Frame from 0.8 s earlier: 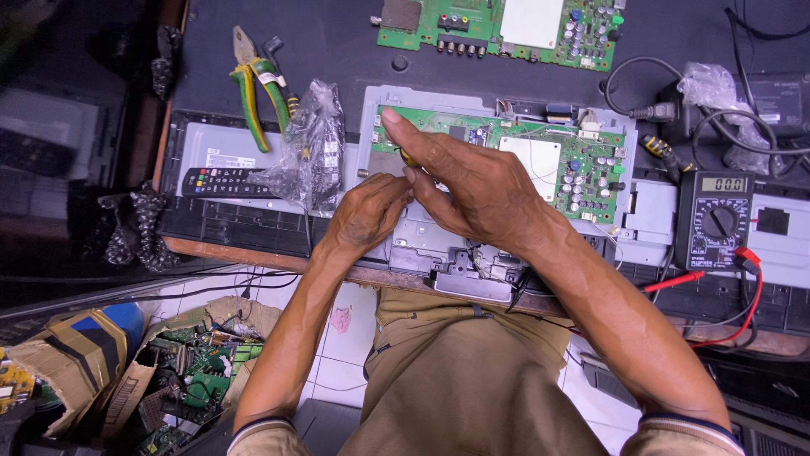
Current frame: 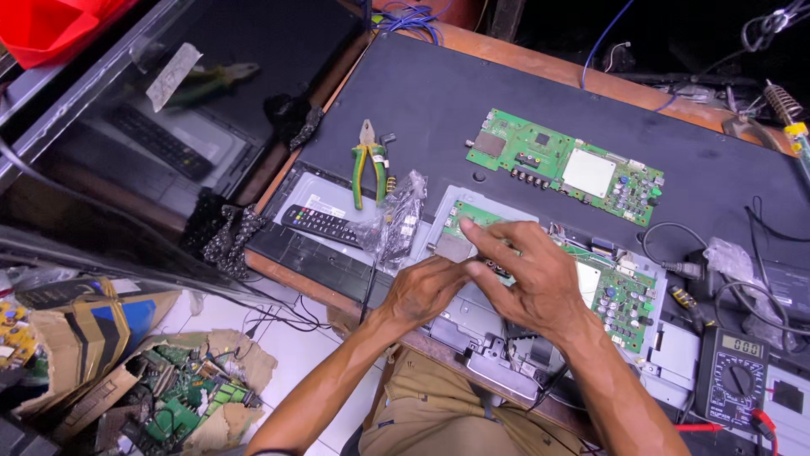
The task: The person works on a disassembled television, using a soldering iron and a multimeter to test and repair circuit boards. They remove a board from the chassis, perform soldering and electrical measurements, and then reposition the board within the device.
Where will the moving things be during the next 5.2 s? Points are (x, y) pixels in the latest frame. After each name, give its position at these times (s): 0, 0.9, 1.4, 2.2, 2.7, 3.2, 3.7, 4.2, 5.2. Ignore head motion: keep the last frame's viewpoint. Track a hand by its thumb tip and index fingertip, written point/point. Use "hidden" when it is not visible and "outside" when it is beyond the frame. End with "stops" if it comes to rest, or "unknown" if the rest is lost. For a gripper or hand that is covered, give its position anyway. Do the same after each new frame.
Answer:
yellow and black screwdriver: hidden hidden hidden (488, 246) (410, 276) (351, 306) (379, 316) (390, 321) (405, 324)
black remote control: (329, 227) (329, 227) (329, 227) (329, 227) (329, 227) (328, 229) (355, 220) (353, 228) (387, 196)
left hand: (465, 277)/(472, 270) (464, 283)/(457, 254) (468, 277)/(470, 281) (485, 263)/(490, 255) (452, 269)/(460, 277) (378, 285)/(390, 284) (406, 293)/(418, 291) (416, 298)/(429, 292) (432, 301)/(446, 298)
right hand: (471, 263)/(465, 231) (510, 252)/(491, 215) (511, 220)/(511, 188) (491, 241)/(486, 214) (451, 202)/(436, 164) (356, 257)/(367, 232) (377, 241)/(385, 223) (392, 234)/(380, 219) (366, 202)/(367, 177)

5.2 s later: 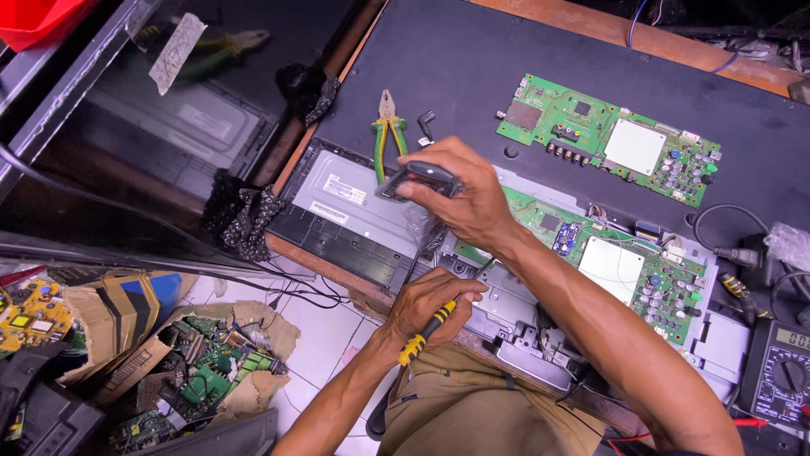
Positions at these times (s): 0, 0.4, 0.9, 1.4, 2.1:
yellow and black screwdriver: (439, 317) (466, 341) (469, 349) (485, 369) (506, 378)
black remote control: (420, 181) (460, 220) (471, 238) (497, 257) (615, 348)
left hand: (468, 292)/(483, 290) (495, 318)/(513, 318) (501, 324)/(519, 322) (514, 345)/(538, 349) (546, 355)/(565, 358)
right hand: (399, 190)/(399, 161) (429, 209)/(427, 199) (439, 221)/(437, 214) (463, 219)/(464, 215) (574, 236)/(538, 242)

